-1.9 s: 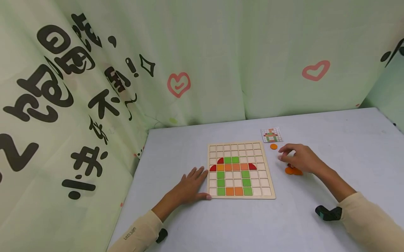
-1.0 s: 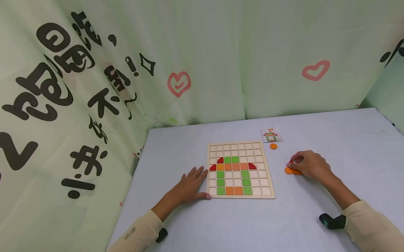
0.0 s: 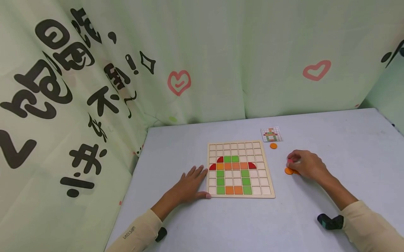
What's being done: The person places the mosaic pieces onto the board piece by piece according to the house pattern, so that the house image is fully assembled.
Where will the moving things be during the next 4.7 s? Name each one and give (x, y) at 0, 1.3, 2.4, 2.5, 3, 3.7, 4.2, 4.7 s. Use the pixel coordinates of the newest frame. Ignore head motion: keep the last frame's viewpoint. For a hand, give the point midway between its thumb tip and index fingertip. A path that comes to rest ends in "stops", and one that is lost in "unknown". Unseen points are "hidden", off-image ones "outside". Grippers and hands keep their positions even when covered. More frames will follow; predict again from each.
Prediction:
red quarter-circle tile: (290, 160) (275, 156) (250, 157) (248, 157) (242, 158) stops
right hand: (291, 162) (275, 156) (252, 157) (251, 157) (246, 157) stops

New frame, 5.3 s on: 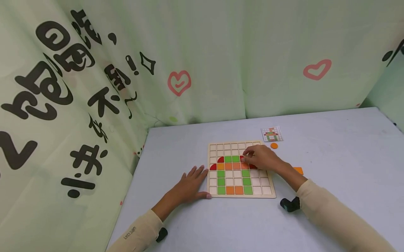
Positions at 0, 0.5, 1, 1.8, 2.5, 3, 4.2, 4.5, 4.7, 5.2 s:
orange square tile: (299, 171) (299, 171) (299, 171) (300, 168) (293, 164) (277, 164) (250, 154) (244, 153) (239, 152) (234, 152)
right hand: (249, 157) (278, 160) (295, 168) (298, 169) (292, 165) (282, 164) (256, 154) (249, 152) (244, 152) (240, 151)

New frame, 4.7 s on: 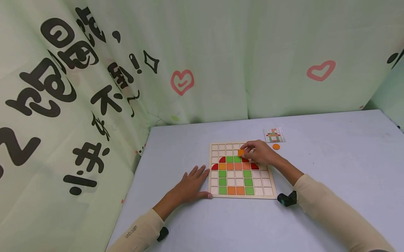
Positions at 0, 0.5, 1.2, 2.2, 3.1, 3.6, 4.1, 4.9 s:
right hand: (246, 152) (242, 151) (240, 152) (240, 151) (240, 151) (247, 149) (272, 145) (278, 146)

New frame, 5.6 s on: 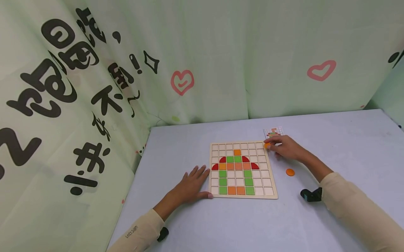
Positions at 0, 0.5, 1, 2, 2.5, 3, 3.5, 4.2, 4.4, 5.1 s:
orange round tile: (268, 146) (254, 147) (242, 147) (236, 146) stops
orange round tile: (290, 172) (290, 172) (290, 172) (290, 172) (290, 172) (290, 172) (290, 172) (288, 172) (285, 170) (267, 163)
right hand: (270, 145) (257, 147) (246, 146) (244, 144) (265, 149) (289, 166) (291, 172) (287, 173) (285, 170) (270, 162)

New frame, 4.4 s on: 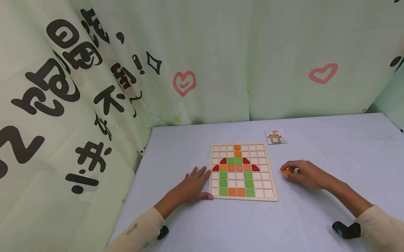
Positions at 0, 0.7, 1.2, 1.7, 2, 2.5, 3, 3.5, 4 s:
orange round tile: (286, 172) (268, 165) (260, 158) (255, 154) (250, 151) (248, 148) stops
right hand: (286, 173) (271, 164) (264, 158) (259, 153) (255, 150) (251, 147) stops

